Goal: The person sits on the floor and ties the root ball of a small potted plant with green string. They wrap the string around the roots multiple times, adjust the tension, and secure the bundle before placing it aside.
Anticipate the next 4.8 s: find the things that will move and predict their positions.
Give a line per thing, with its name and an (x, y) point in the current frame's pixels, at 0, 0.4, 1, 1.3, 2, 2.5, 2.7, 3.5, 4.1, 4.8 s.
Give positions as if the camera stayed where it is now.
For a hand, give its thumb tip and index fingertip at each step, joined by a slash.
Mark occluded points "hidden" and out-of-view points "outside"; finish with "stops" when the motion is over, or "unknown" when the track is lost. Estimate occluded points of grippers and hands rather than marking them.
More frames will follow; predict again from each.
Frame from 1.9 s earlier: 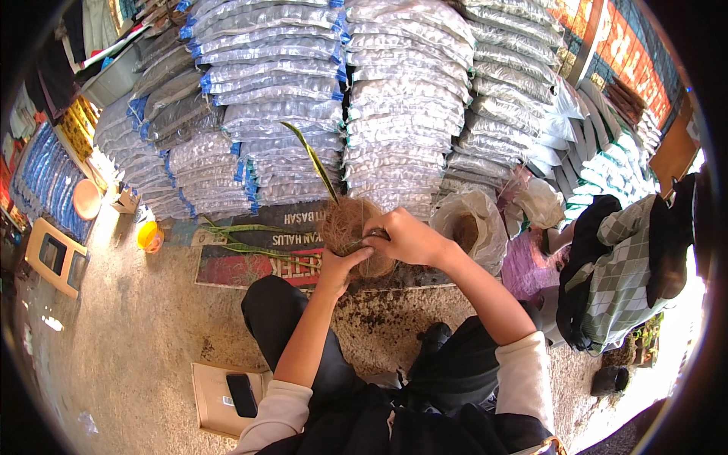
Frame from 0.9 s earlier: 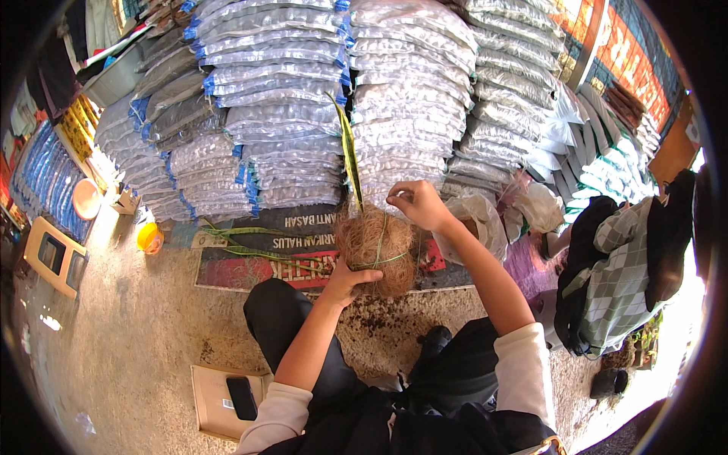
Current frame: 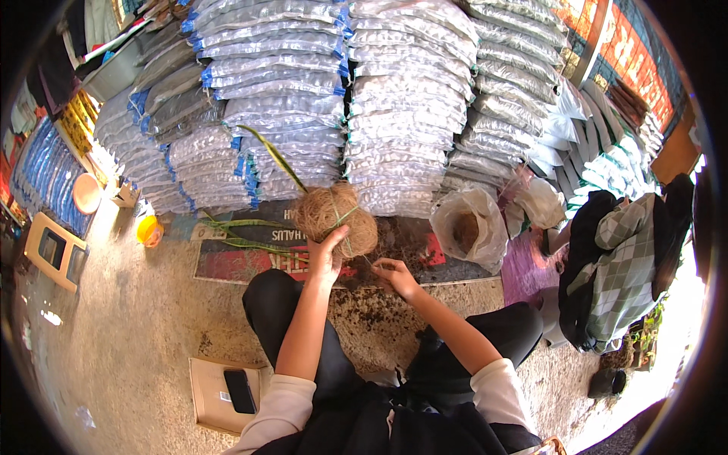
snake plant with coir-wrapped root ball: (336, 220) (318, 218) (328, 220) (325, 221) (353, 225) (374, 238) (379, 243) (342, 227) (345, 229) (361, 237)
thin green string: (350, 241) (357, 259) (345, 247) (342, 255) (363, 221) (389, 229) (391, 232) (353, 250) (360, 251) (370, 228)
left hand: (343, 227)/(324, 213) (324, 224)/(309, 210) (339, 226)/(321, 212) (332, 225)/(316, 212) (361, 239)/(346, 216) (384, 262)/(372, 226) (383, 268)/(373, 230) (337, 230)/(341, 222) (351, 233)/(330, 225) (371, 251)/(353, 229)
right hand: (374, 269)/(371, 269) (429, 295)/(431, 282) (359, 258)/(354, 259) (358, 269)/(355, 270) (396, 253)/(378, 237) (414, 197)/(403, 184) (414, 198)/(405, 186) (375, 286)/(372, 289) (389, 292)/(378, 283) (381, 221)/(380, 212)

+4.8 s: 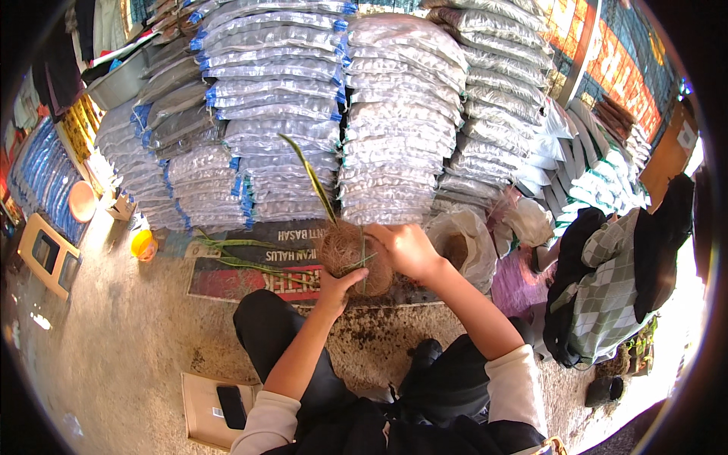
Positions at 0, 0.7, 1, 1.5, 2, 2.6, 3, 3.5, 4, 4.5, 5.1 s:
snake plant with coir-wrapped root ball: (354, 256) (360, 265) (360, 265) (359, 288) (357, 329) (357, 324) (358, 314) (361, 310) (375, 323) (367, 327) (371, 327)
thin green string: (363, 247) (368, 261) (368, 256) hidden hidden hidden (313, 322) (252, 310) (250, 308) (248, 307) (255, 300)
left hand: (364, 269)/(346, 249) (368, 279)/(355, 258) (367, 278)/(355, 258) (369, 290)/(347, 284) (325, 331)/(318, 333) (329, 330)/(320, 329) (320, 317)/(320, 321) (252, 306)/(241, 307) (252, 308)/(242, 308) (248, 306)/(242, 305) (258, 295)/(248, 292)
right hand: (373, 240)/(372, 232) (370, 252)/(377, 198) (365, 257)/(373, 224) (377, 277)/(369, 279) (357, 314)/(376, 313) (359, 315)/(379, 296) (337, 304)/(349, 283) (330, 296)/(335, 275) (351, 323)/(355, 306) (341, 332)/(342, 314) (344, 332)/(346, 316)

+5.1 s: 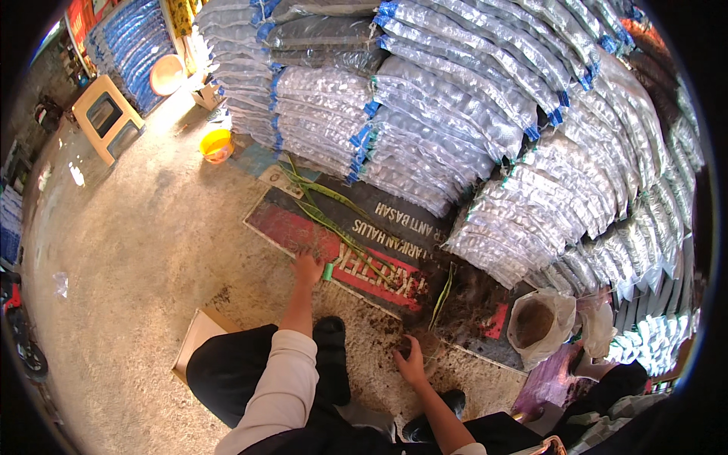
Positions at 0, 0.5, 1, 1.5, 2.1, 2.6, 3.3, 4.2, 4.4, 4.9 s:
snake plant with coir-wrapped root ball: (415, 347) (409, 340) (414, 332) (408, 335) (417, 346) stops
thin green string: (316, 262) (292, 212) (238, 126) (222, 135) (275, 208) (289, 253) (343, 235) (305, 213) (296, 221) (231, 216)
left hand: (323, 258)/(313, 249) (295, 211)/(291, 205) (240, 95)/(232, 79) (228, 111)/(211, 80) (158, 229)/(189, 171) (148, 227)/(165, 198) (98, 273)/(90, 267) (156, 233)/(171, 216) (159, 231)/(176, 215) (190, 222)/(217, 204)
right hand: (394, 349)/(404, 334) (375, 332)/(385, 313) (398, 329)/(408, 310) (390, 334)/(397, 315) (314, 255)/(329, 224) (325, 254)/(327, 253) (386, 197)/(388, 197) (299, 176)/(279, 150) (284, 168)/(269, 140) (232, 220)/(237, 211)

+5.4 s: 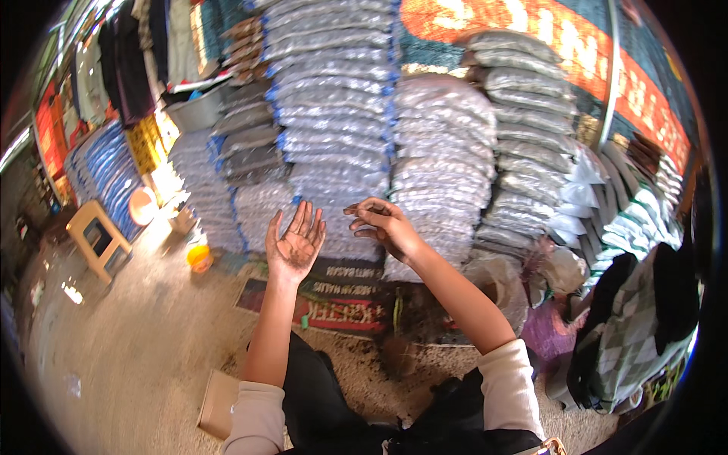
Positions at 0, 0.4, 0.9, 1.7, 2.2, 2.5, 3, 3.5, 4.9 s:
thin green string: (291, 280) (352, 286) (429, 291) (441, 272) (481, 278) (492, 288) (490, 284) (480, 303) (446, 297)
left hand: (276, 213)/(304, 202) (404, 219)/(393, 209) (431, 268)/(432, 266) (364, 255)/(357, 260) (399, 259)/(396, 257) (496, 295)/(499, 281) (433, 279)/(430, 282) (396, 274)/(393, 276) (403, 293)/(398, 296)
right hand: (362, 209)/(358, 212) (498, 217)/(494, 217) (436, 263)/(434, 264) (521, 277)/(525, 273) (568, 285)/(568, 284) (501, 287)/(501, 280) (549, 287)/(552, 284) (579, 331)/(584, 324) (488, 297)/(490, 297)

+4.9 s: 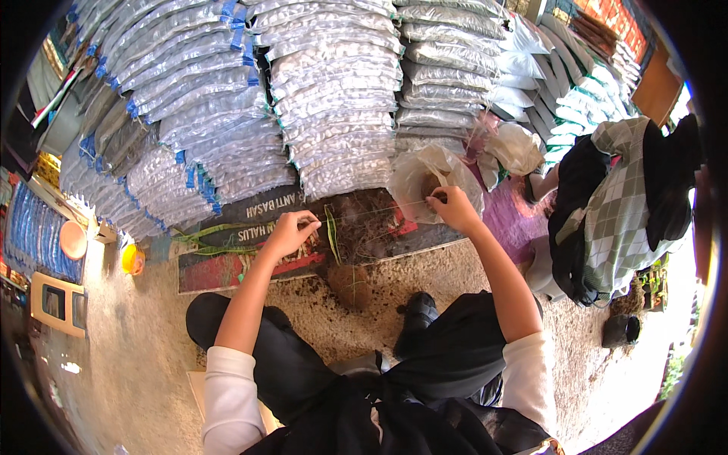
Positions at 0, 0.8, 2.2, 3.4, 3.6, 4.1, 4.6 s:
snake plant with coir-wrapped root ball: (348, 286) (348, 286) (350, 283) (289, 193) (303, 206) (292, 193) (286, 197)
thin green string: (375, 213) (385, 229) (466, 223) (328, 178) (321, 195) (314, 192) (307, 195)
left hand: (321, 223)/(317, 227) (380, 228)/(377, 225) (359, 284)/(338, 294) (298, 193)/(300, 179) (317, 208)/(314, 199) (306, 204)/(314, 200) (297, 199)/(296, 196)
right hand: (429, 202)/(432, 199) (395, 226)/(396, 230) (576, 181)/(570, 180) (361, 161)/(363, 167) (334, 197)/(335, 193) (320, 201)/(321, 195) (317, 206)/(319, 197)

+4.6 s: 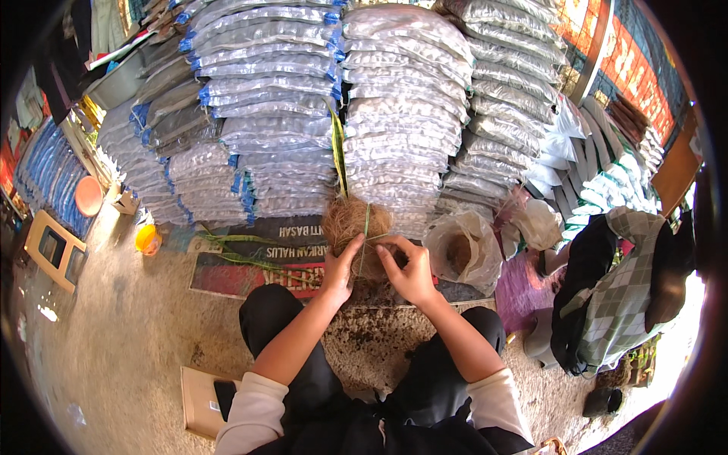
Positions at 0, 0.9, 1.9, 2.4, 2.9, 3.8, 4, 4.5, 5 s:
snake plant with coir-wrapped root ball: (357, 235) (336, 225) (385, 277) (391, 285) (397, 303) (397, 322) (401, 321) stops
thin green string: (369, 237) (376, 263) (395, 269) (401, 284) (408, 268) (410, 343) (417, 340) (412, 275) (406, 258)
left hand: (359, 238)/(350, 232) (336, 224)/(322, 221) (378, 277)/(355, 270) (389, 293)/(362, 276) (393, 323)/(395, 293) (398, 343)/(392, 308) (402, 342)/(398, 305) (405, 337)/(401, 280) (404, 341)/(396, 284)
right hand: (381, 250)/(383, 242) (395, 275)/(392, 279) (393, 271)/(388, 275) (405, 248)/(399, 246) (403, 236)/(395, 233) (414, 230)/(412, 232) (366, 285)/(376, 290) (414, 264)/(422, 263) (413, 229)/(417, 222)

